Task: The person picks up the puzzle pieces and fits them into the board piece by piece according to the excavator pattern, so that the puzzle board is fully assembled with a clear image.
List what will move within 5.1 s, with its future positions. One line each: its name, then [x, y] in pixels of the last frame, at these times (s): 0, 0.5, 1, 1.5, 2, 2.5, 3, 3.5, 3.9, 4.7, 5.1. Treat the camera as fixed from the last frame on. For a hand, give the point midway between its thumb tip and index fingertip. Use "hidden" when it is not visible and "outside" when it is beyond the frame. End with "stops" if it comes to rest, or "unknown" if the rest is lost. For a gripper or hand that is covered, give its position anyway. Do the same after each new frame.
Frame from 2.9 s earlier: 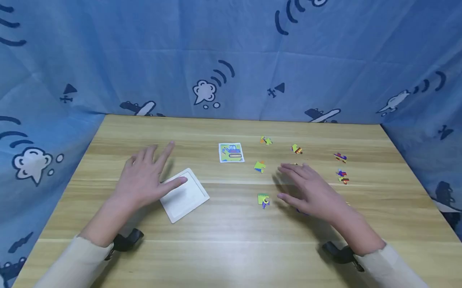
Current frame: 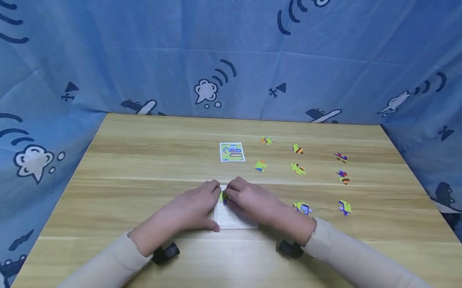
green puzzle piece with blue cab window: [303, 208] [303, 208] [303, 208] [303, 208] [302, 207] [302, 206] [303, 208] [303, 208] [294, 203] [248, 195] [237, 194]
right hand: [235, 199] [234, 198] [234, 196] [232, 198] [261, 200] [301, 208] [311, 210] [310, 210] [301, 207] [257, 197] [247, 196]

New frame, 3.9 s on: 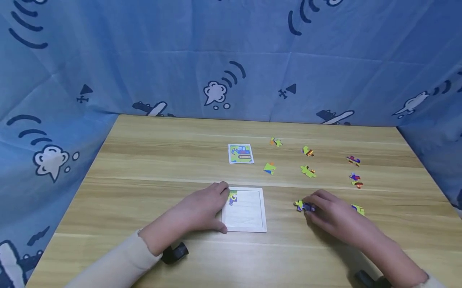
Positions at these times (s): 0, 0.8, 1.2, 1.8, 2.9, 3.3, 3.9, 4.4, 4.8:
green puzzle piece with blue cab window: [304, 206] [257, 197] [246, 196] stops
right hand: [311, 210] [266, 199] [256, 198] [254, 198] [251, 199] [257, 199] [317, 203] [360, 213] [366, 219]

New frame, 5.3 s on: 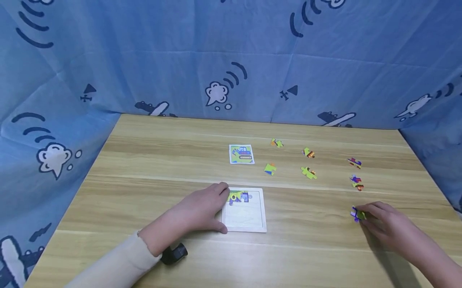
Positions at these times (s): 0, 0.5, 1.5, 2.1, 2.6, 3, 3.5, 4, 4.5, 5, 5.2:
green corner puzzle piece with purple edge: [359, 214] [356, 211] [281, 197] [257, 197] stops
right hand: [368, 218] [365, 215] [292, 198] [266, 199] [264, 199] [263, 200] [276, 174] [288, 148] [285, 145] [285, 147] [283, 149]

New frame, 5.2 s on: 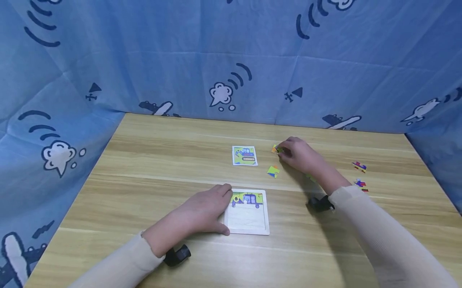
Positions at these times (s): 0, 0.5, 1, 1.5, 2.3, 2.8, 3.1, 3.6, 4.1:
green puzzle piece with orange patch: [276, 150] [254, 177] [236, 208] stops
right hand: [287, 152] [266, 180] [247, 212] [244, 213] [243, 213] [244, 213] [244, 214] [245, 214] [256, 207]

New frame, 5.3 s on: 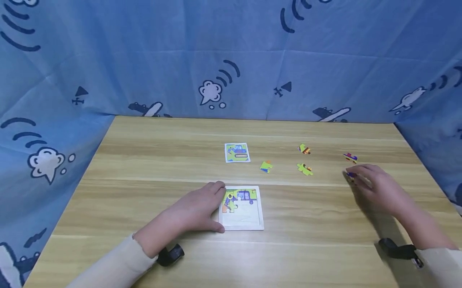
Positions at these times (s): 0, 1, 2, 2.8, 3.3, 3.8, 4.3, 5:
purple, red and green puzzle piece: [352, 176] [352, 178] [287, 187] [241, 208] stops
right hand: [359, 177] [360, 181] [297, 189] [250, 207] [248, 206] [247, 207] [254, 204] [338, 164]

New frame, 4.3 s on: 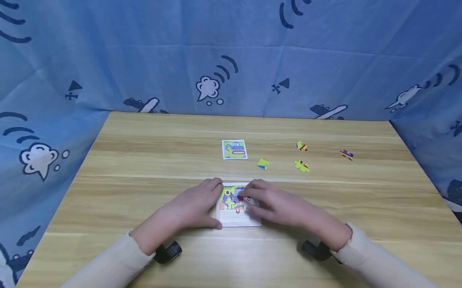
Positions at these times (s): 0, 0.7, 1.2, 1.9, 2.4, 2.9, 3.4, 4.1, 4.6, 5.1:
purple and red striped puzzle piece: [346, 154] [347, 155] [347, 155] [347, 155] [311, 154] [261, 191] [248, 203] stops
right hand: [252, 201] [335, 161] [355, 156] [355, 158] [321, 159] [272, 192] [258, 206] [256, 206] [265, 184] [272, 166]

